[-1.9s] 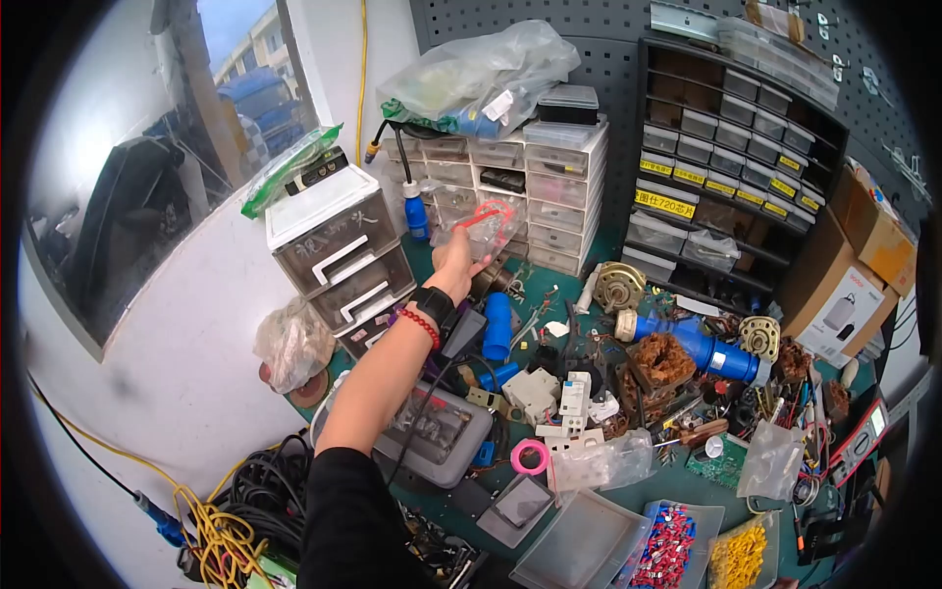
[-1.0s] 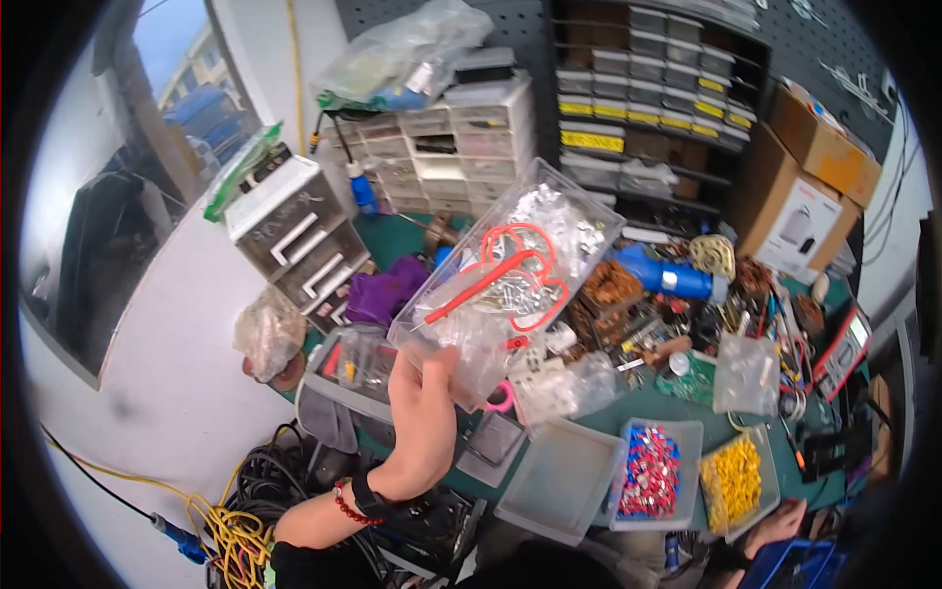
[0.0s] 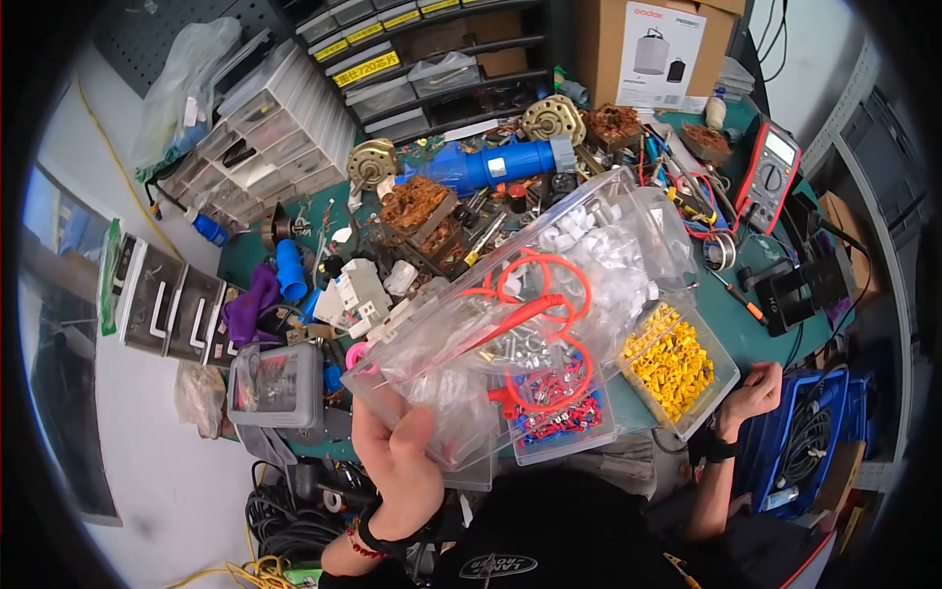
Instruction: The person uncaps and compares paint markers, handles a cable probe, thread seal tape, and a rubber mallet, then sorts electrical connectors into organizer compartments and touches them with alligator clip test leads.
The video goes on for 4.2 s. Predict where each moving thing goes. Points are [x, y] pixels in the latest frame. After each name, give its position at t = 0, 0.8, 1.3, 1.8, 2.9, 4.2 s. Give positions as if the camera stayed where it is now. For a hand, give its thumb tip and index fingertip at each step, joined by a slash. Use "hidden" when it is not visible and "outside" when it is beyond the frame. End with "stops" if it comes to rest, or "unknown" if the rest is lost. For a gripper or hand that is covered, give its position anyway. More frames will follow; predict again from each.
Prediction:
clear plastic drawer with red parts: [508, 321] [526, 340] [521, 359] [499, 368] [514, 367] [234, 221]
left hand: [414, 414]/[398, 358] [406, 420]/[400, 365] [413, 424]/[411, 407] [414, 430]/[400, 422] [418, 429]/[412, 419] [214, 250]/[232, 250]
right hand: [779, 365]/[755, 370] [776, 363]/[753, 370] [776, 361]/[752, 368] [776, 359]/[752, 365] [776, 360]/[754, 366] [770, 361]/[765, 351]

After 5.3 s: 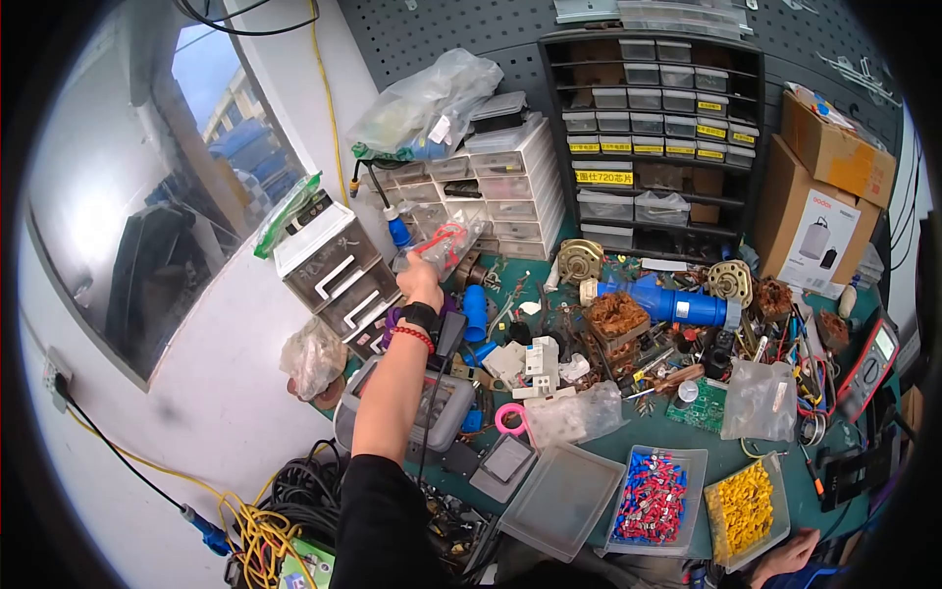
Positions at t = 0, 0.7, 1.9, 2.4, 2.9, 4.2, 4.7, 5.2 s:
clear plastic drawer with red parts: [445, 244] [464, 219] [470, 211] [470, 211] [470, 211] [470, 211] [470, 211] hidden
black AD-PS1 battery adapter plate: [462, 188] [462, 188] [448, 202] [452, 235] [501, 379] [612, 514] [613, 551] [570, 578]
left hand: [409, 250]/[418, 267] [442, 218]/[455, 220] [433, 207]/[437, 217] [420, 258]/[421, 271] [446, 423]/[452, 387] outside/[591, 588] outside outside
right hand: [805, 538]/[816, 529] [818, 529]/[807, 529] [819, 529]/[807, 530] [810, 531]/[817, 524] [818, 530]/[815, 526] [650, 523]/[680, 493] [653, 577]/[680, 546] outside/[628, 576]

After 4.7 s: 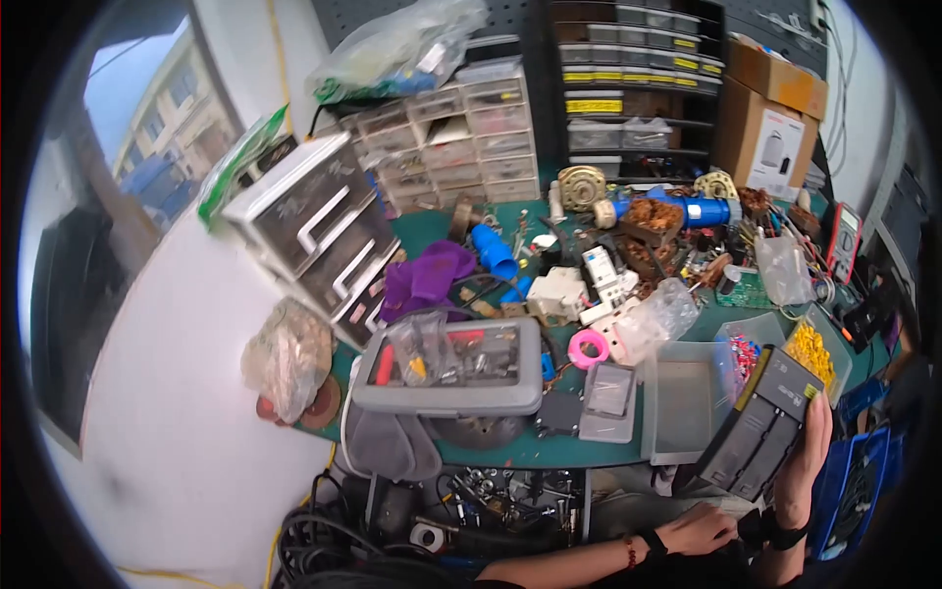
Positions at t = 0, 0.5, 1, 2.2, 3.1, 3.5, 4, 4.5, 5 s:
black AD-PS1 battery adapter plate: [757, 427] [749, 467] [841, 491] [849, 513] [834, 522] [822, 524] [812, 521] [815, 538] [810, 561]
left hand: [731, 530]/[721, 528] [720, 545]/[717, 535] [761, 575]/[747, 574] [818, 562]/[817, 503] [789, 576]/[809, 544] [780, 582]/[822, 530] [771, 582]/[819, 530] outside/[832, 519] [798, 566]/[811, 532]
right hand: [817, 410]/[811, 381] [804, 457]/[800, 422] unknown

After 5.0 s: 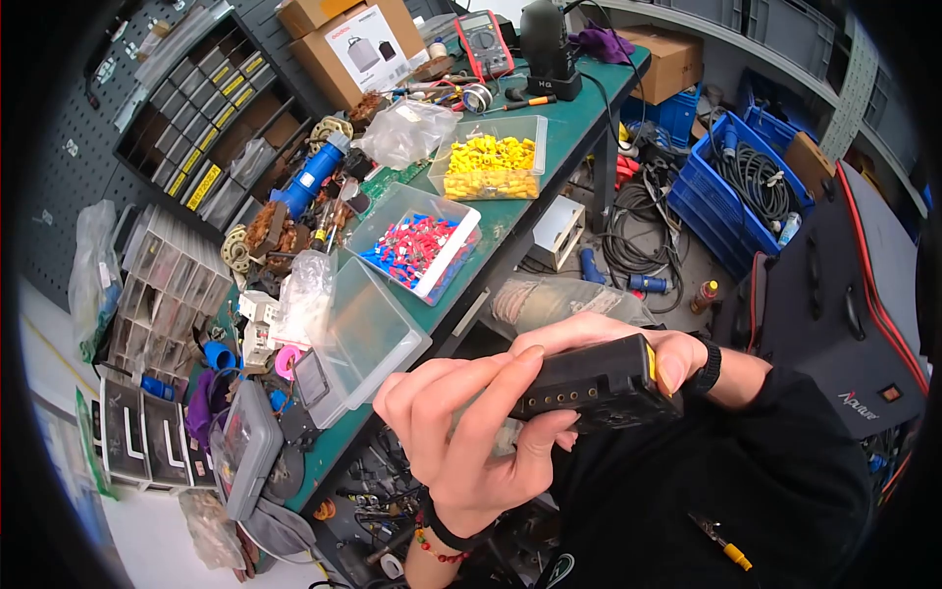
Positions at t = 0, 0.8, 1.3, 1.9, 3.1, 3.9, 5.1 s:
black AD-PS1 battery adapter plate: [592, 383] [564, 348] [561, 300] [534, 302] [623, 372] [624, 371] [557, 311]
left hand: [575, 402]/[520, 358] [529, 370]/[466, 301] [541, 355]/[511, 305] [478, 344]/[445, 303] [580, 378]/[532, 322] [582, 377]/[535, 327] [573, 370]/[540, 317]
right hand: [663, 384]/[498, 374] [555, 353]/[512, 315] [589, 271]/[544, 239] [590, 338]/[543, 221] [597, 375]/[538, 349] [587, 360]/[560, 367] [548, 304]/[551, 253]

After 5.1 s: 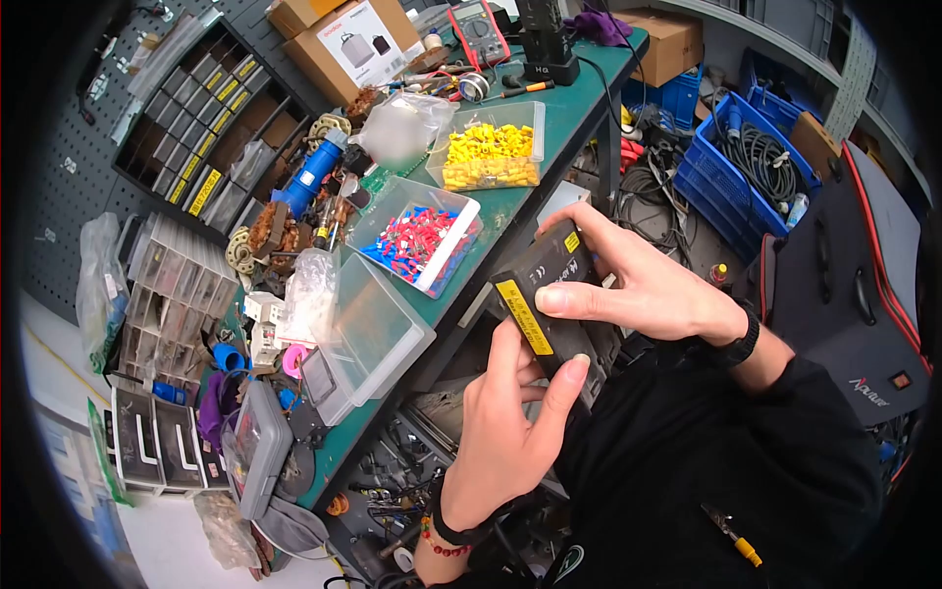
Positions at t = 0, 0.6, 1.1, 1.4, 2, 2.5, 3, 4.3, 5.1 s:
black AD-PS1 battery adapter plate: [556, 302] [554, 307] [550, 308] [553, 313] [558, 314] [556, 312] [533, 298] [471, 342] [491, 354]
left hand: [574, 362]/[540, 309] [520, 356]/[487, 287] [515, 362]/[480, 286] [514, 368]/[489, 285] [514, 367]/[499, 287] [503, 357]/[496, 283] [582, 372]/[481, 279] [358, 389]/[465, 310] [429, 424]/[520, 327]
right hand: [545, 296]/[550, 242] [610, 219]/[572, 240] [603, 223]/[561, 226] [607, 225]/[565, 232] [601, 229]/[562, 228] [607, 222]/[552, 202] [579, 252]/[567, 205] [564, 391]/[533, 313] [579, 384]/[538, 333]

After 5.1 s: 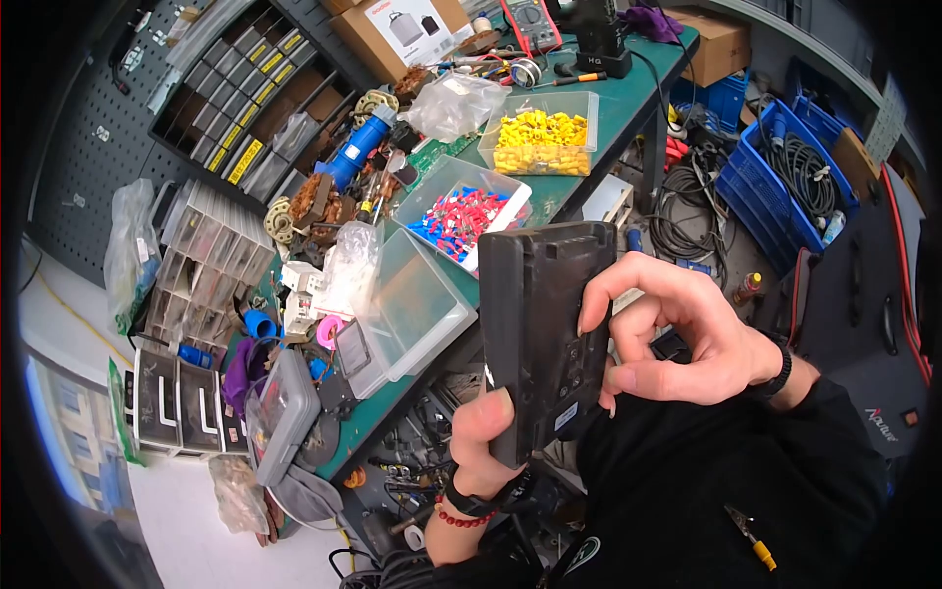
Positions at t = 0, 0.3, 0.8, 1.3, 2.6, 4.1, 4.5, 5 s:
black AD-PS1 battery adapter plate: [545, 339] [529, 337] [524, 336] [571, 364] [582, 357] [621, 294] [622, 305] [614, 295]
left hand: [479, 405]/[572, 315] [502, 423]/[559, 320] [408, 406]/[496, 350] [427, 437]/[586, 300] [465, 448]/[599, 314] [634, 412]/[469, 258] [647, 433]/[466, 269] [640, 409]/[462, 261]
right hand: [624, 376]/[590, 322] [617, 386]/[575, 330] [622, 381]/[575, 325] [652, 291]/[662, 237] [647, 315]/[654, 267] [695, 400]/[660, 155] [723, 395]/[643, 157] [713, 387]/[629, 159]

